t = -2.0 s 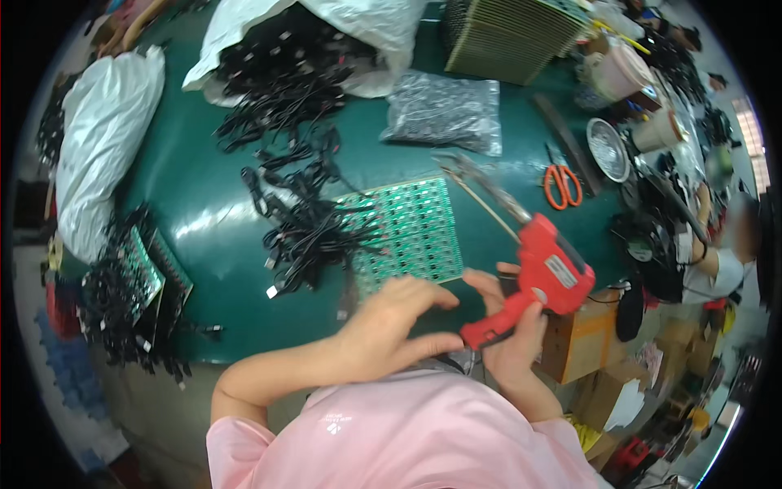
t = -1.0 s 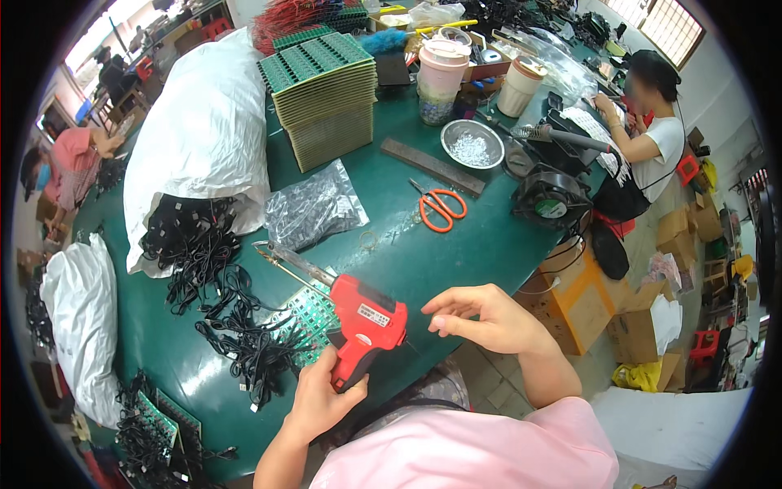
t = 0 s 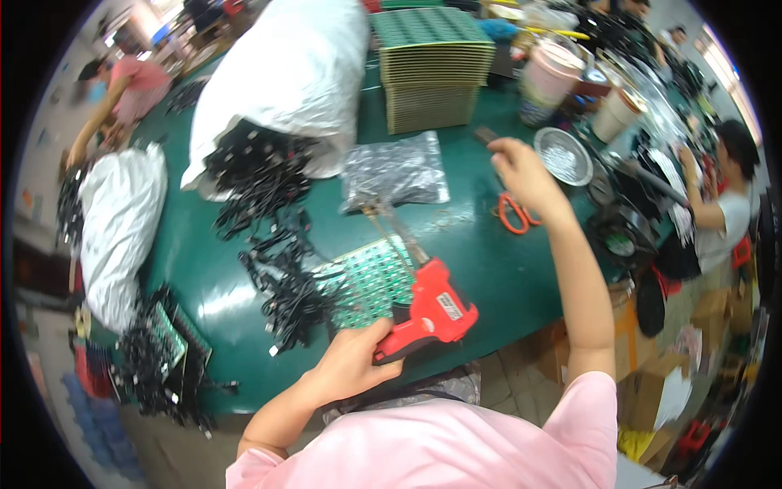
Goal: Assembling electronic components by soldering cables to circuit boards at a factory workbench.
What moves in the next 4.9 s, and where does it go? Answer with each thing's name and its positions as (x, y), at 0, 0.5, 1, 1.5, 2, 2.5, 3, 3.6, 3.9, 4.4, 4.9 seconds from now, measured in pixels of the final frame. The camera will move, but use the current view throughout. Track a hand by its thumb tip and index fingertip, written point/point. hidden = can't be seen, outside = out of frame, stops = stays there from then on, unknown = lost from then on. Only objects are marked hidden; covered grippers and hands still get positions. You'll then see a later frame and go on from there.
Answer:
red soldering gun: (437, 306) (414, 305) (417, 308) (421, 300) (395, 288) (378, 294) (370, 290) (248, 276) (251, 283) stops
black-handled cutting pliers: hidden hidden hidden hidden hidden hidden (501, 30) (501, 272) (471, 273) (487, 268) (451, 246)
left hand: (401, 360)/(385, 342) (378, 369)/(365, 341) (377, 370)/(366, 344) (380, 362)/(370, 335) (378, 355)/(357, 337) (366, 358)/(353, 337) (370, 354)/(354, 332) (282, 367)/(286, 340) (275, 380)/(282, 358) (242, 373)/(256, 360) (240, 373)/(255, 362)
right hand: (498, 155)/(494, 147) (484, 103)/(475, 90) (486, 103)/(482, 95) (495, 81)/(497, 75) (477, 61)/(474, 61) (482, 74)/(481, 77) (496, 37)/(495, 40) (518, 303)/(522, 292) (485, 313)/(502, 257) (508, 299)/(489, 267) (484, 269)/(442, 252)

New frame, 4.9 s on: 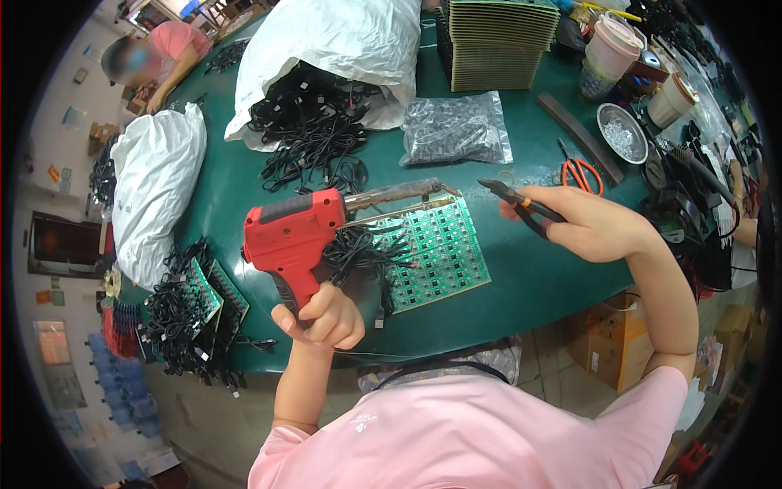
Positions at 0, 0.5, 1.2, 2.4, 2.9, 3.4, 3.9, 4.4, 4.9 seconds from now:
red soldering gun: (296, 232) (305, 234) (306, 233) (315, 234) (294, 217) (309, 224) (309, 228) (307, 226) (313, 235)
black-handled cutting pliers: (519, 204) (504, 206) (510, 207) (516, 205) (489, 219) (449, 215) (448, 216) (449, 210) (443, 209)
left hand: (283, 327)/(300, 316) (278, 327)/(301, 317) (276, 325)/(301, 316) (289, 324)/(308, 316) (287, 305)/(307, 299) (311, 320)/(328, 310) (316, 327)/(332, 314) (307, 329)/(333, 321) (332, 333)/(344, 321)
right hand: (552, 232)/(510, 210) (545, 223)/(500, 200) (547, 222)/(519, 208) (551, 212)/(525, 204) (500, 244)/(483, 230) (445, 254)/(429, 232) (443, 251)/(433, 244) (437, 234)/(431, 235) (440, 250)/(423, 236)

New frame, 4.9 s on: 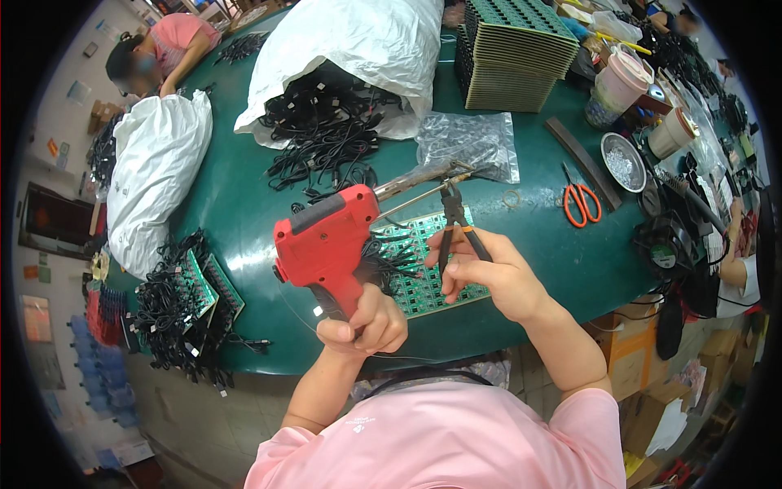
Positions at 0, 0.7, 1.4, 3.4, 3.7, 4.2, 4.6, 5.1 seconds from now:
red soldering gun: (328, 237) (330, 248) (378, 258) (478, 356) (477, 359) (477, 361) (478, 359) (471, 340)
black-handled cutting pliers: (456, 222) (462, 225) (506, 236) (537, 229) (537, 230) (536, 228) (539, 229) (544, 218)
left hand: (342, 337)/(351, 326) (351, 360)/(359, 341) (399, 345)/(386, 333) (410, 365)/(405, 348) (413, 371)/(410, 352) (412, 371)/(413, 352) (421, 369)/(408, 352) (420, 365)/(415, 345)
right hand: (451, 262)/(434, 247) (451, 245)/(438, 249) (506, 272)/(490, 252) (553, 245)/(564, 247) (551, 245)/(562, 249) (554, 244)/(556, 247) (551, 244)/(561, 247) (571, 253)/(565, 247)

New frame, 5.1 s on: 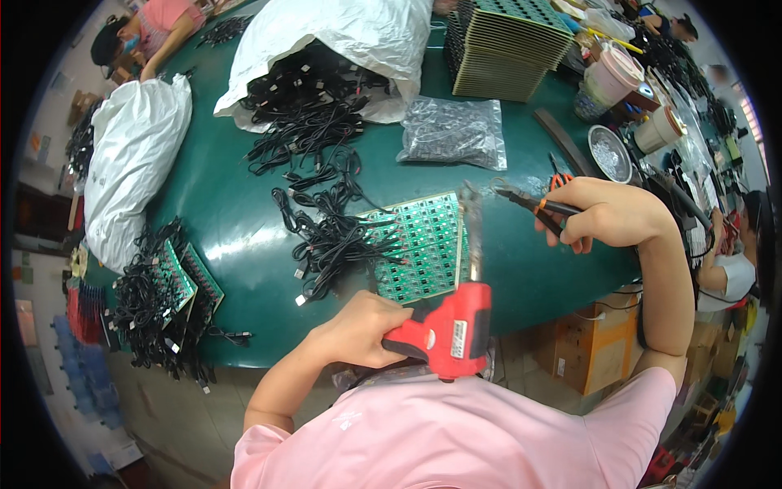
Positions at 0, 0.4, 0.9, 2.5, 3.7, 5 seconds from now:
red soldering gun: (459, 328) (385, 277) (526, 239) (537, 251) (588, 239) (442, 258)
black-handled cutting pliers: (535, 205) (544, 225) stops
black and yellow screwdriver: hidden hidden hidden hidden (496, 336) (569, 146)
left hand: (408, 354)/(402, 334) (426, 340)/(413, 331) (529, 300)/(524, 299) (553, 313)/(543, 306) (571, 288)/(566, 273) (421, 327)/(422, 302)
right hand: (563, 240)/(555, 234) (546, 244)/(572, 227) (544, 337)/(540, 334) (498, 291)/(499, 289) (532, 323)/(536, 320) (571, 156)/(580, 153)

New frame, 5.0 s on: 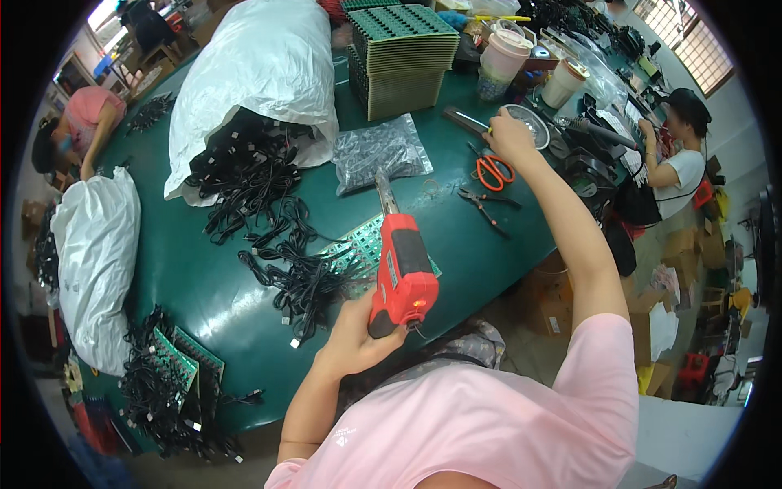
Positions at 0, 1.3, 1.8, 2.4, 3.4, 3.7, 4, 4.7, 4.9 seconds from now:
red soldering gun: (403, 263) (353, 208) (417, 193) (416, 213) stops
black and yellow screwdriver: (485, 130) (517, 191) (546, 190) (520, 225) (503, 250) (504, 252) (503, 251) (513, 232) (535, 212)
long gray sharpening stone: (474, 130) (493, 209) stops
left hand: (407, 327)/(400, 306) (361, 285)/(378, 268) (410, 251)/(423, 246) (426, 242)/(428, 252) stops
right hand: (490, 138)/(497, 132) (503, 199)/(514, 196) (545, 203)/(548, 188) (528, 246)/(530, 225) (502, 270)/(512, 267) (502, 273)/(514, 272) (503, 273)/(514, 273) (521, 242)/(529, 248) (536, 231)/(546, 235)

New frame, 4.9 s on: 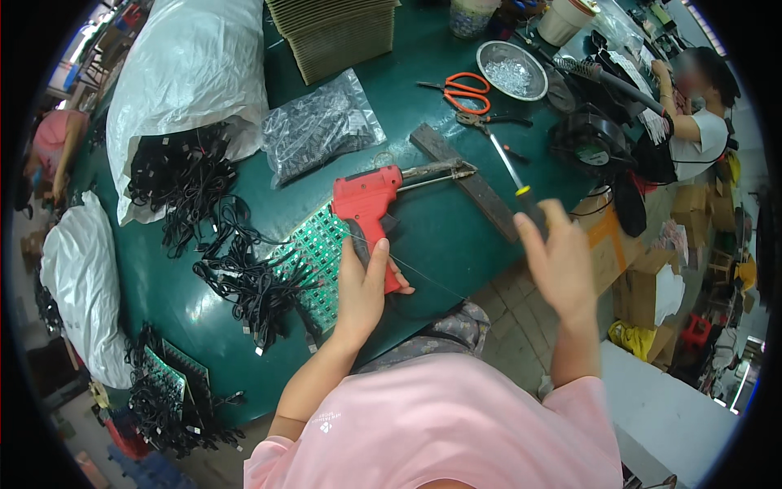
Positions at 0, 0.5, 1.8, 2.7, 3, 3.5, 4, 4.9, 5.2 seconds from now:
red soldering gun: (367, 197) (367, 197) (380, 209) (483, 264) stops
black and yellow screwdriver: (522, 189) (503, 151) (505, 153) (540, 161) (513, 150) (506, 149) (499, 153) stops
left hand: (381, 238)/(381, 244) (384, 238)/(382, 245) (396, 253)/(387, 253) (449, 306)/(456, 260) (446, 303)/(458, 265) stops
right hand: (521, 217)/(536, 219) (554, 149)/(542, 141) (538, 160)/(548, 151) (588, 168)/(582, 150) (563, 147)/(551, 136) (554, 146)/(537, 131) (545, 154)/(527, 136) (553, 162)/(533, 142) (537, 163)/(536, 143)

